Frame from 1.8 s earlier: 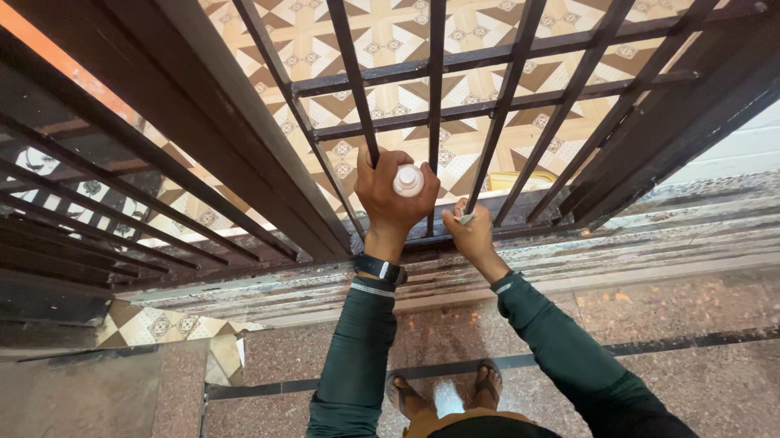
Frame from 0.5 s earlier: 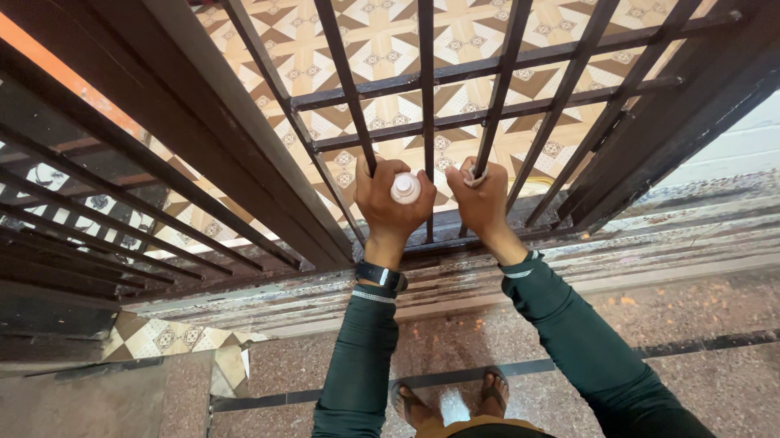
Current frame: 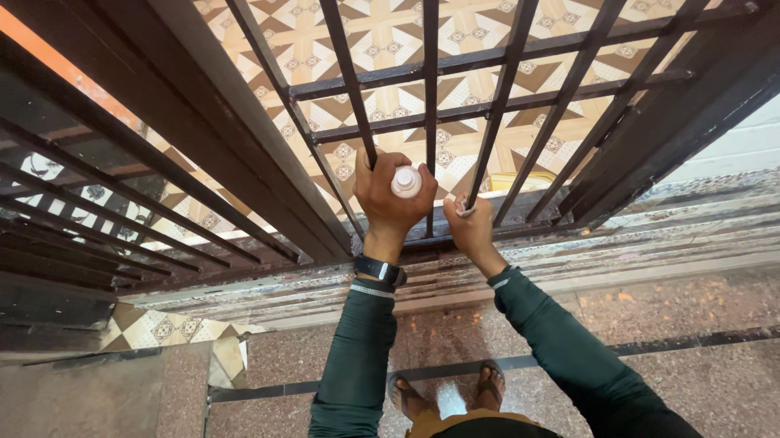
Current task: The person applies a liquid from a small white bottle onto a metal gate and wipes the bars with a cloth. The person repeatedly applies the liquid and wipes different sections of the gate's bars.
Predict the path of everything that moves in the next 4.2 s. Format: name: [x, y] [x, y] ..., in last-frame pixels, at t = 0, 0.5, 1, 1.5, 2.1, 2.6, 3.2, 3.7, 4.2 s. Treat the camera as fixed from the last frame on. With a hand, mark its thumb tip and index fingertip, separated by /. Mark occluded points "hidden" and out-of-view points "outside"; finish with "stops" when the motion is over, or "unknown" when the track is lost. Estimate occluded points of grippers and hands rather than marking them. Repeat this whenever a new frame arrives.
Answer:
pale grey wiping cloth: [464, 209] [467, 172] [489, 133] [478, 164] [462, 211] [492, 129] [483, 151] [465, 210] [478, 168]
right hand: [447, 201]/[459, 217] [445, 171]/[462, 187] [461, 124]/[465, 148] [451, 156]/[468, 180] [439, 209]/[454, 220] [461, 127]/[464, 151] [453, 142]/[471, 167] [441, 206]/[457, 219] [445, 166]/[461, 176]

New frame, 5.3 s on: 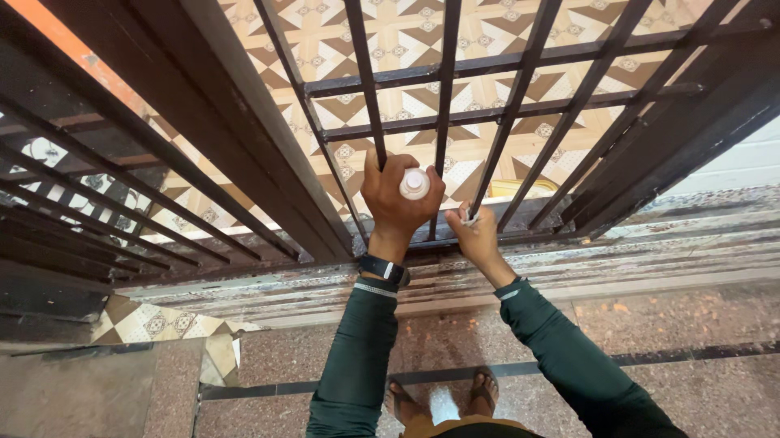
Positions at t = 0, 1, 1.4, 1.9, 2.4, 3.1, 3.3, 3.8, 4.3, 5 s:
pale grey wiping cloth: [468, 217] [575, 108] [531, 131] [510, 129] [490, 105] [488, 108] [489, 109] [493, 113] [551, 106] [552, 76]
right hand: [448, 213]/[464, 223] [563, 83]/[575, 78] [555, 142]/[537, 86] [520, 134]/[529, 87] [506, 102]/[517, 85] [498, 107]/[521, 79] [501, 113]/[526, 84] [497, 103]/[506, 85] [573, 107]/[574, 110] [536, 100]/[541, 61]

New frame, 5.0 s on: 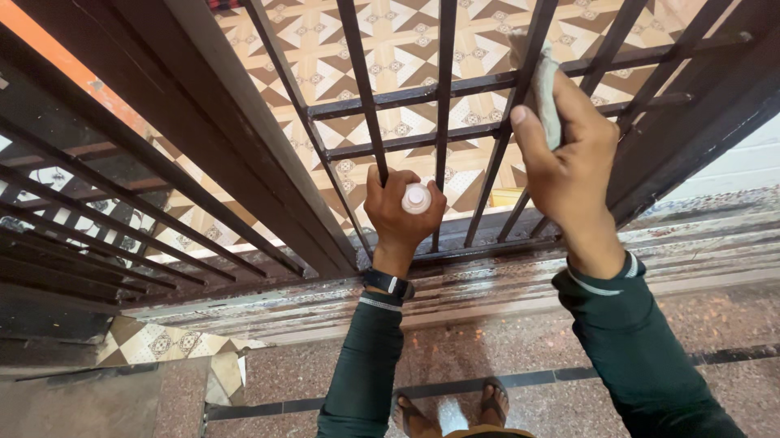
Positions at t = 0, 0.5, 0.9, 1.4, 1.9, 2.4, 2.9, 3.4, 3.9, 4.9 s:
pale grey wiping cloth: [545, 92] [583, 91] [573, 75] [560, 82] [566, 72] [555, 92] [469, 95] [496, 106] [528, 68] [528, 81]
right hand: [530, 115]/[533, 79] [610, 112]/[623, 108] [595, 85]/[593, 54] [564, 73]/[547, 52] [594, 94]/[565, 42] [558, 113]/[560, 86] [477, 109]/[461, 66] [496, 113]/[490, 103] [522, 99]/[516, 83] [507, 96]/[501, 99]

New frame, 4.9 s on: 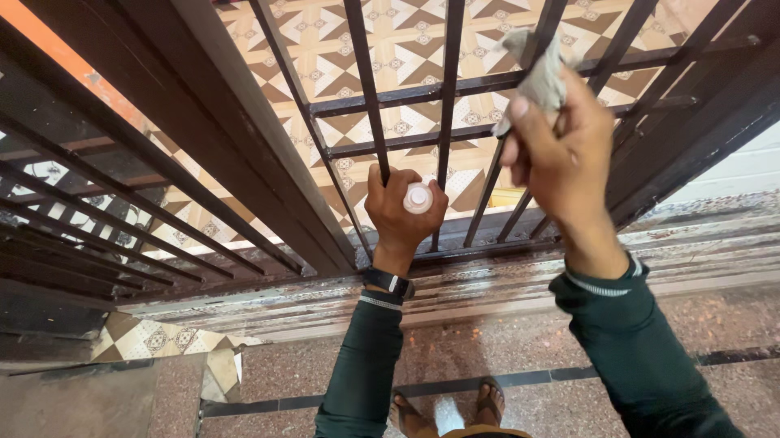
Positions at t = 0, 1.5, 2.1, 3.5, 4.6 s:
pale grey wiping cloth: [536, 78] [531, 107] [513, 100] [532, 130] [486, 168]
right hand: [514, 93]/[508, 96] [496, 130]/[505, 109] [509, 95]/[505, 115] [501, 140]/[501, 137] [488, 162]/[484, 166]

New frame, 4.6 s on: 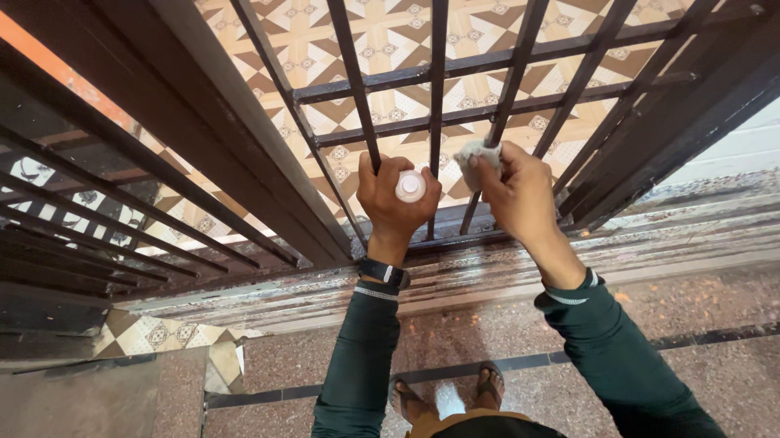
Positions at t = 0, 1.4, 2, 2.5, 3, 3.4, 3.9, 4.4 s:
pale grey wiping cloth: [477, 159] [471, 175] [473, 163] [469, 174] [467, 182] stops
right hand: [478, 153]/[474, 158] [472, 173]/[473, 174] [473, 164]/[475, 167] [471, 171]/[476, 171] [463, 181]/[469, 184] [464, 185]/[471, 188] stops

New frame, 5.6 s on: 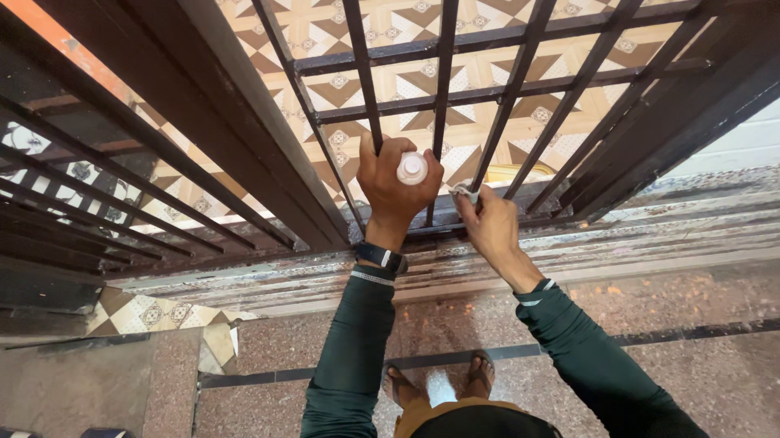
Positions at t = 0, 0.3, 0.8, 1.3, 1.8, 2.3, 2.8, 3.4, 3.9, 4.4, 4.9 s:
pale grey wiping cloth: [463, 193] [460, 202] [457, 215] [484, 144] [480, 147] [458, 212] [472, 179] [480, 123] [477, 132] [470, 153] [457, 198]
right hand: [461, 197]/[469, 198] [457, 202]/[465, 199] [455, 216]/[460, 210] [481, 137]/[482, 152] [478, 147]/[491, 163] [456, 212]/[460, 206] [464, 180]/[463, 181] [481, 115]/[484, 129] [478, 123]/[483, 135] [471, 150]/[480, 162] [456, 198]/[464, 198]

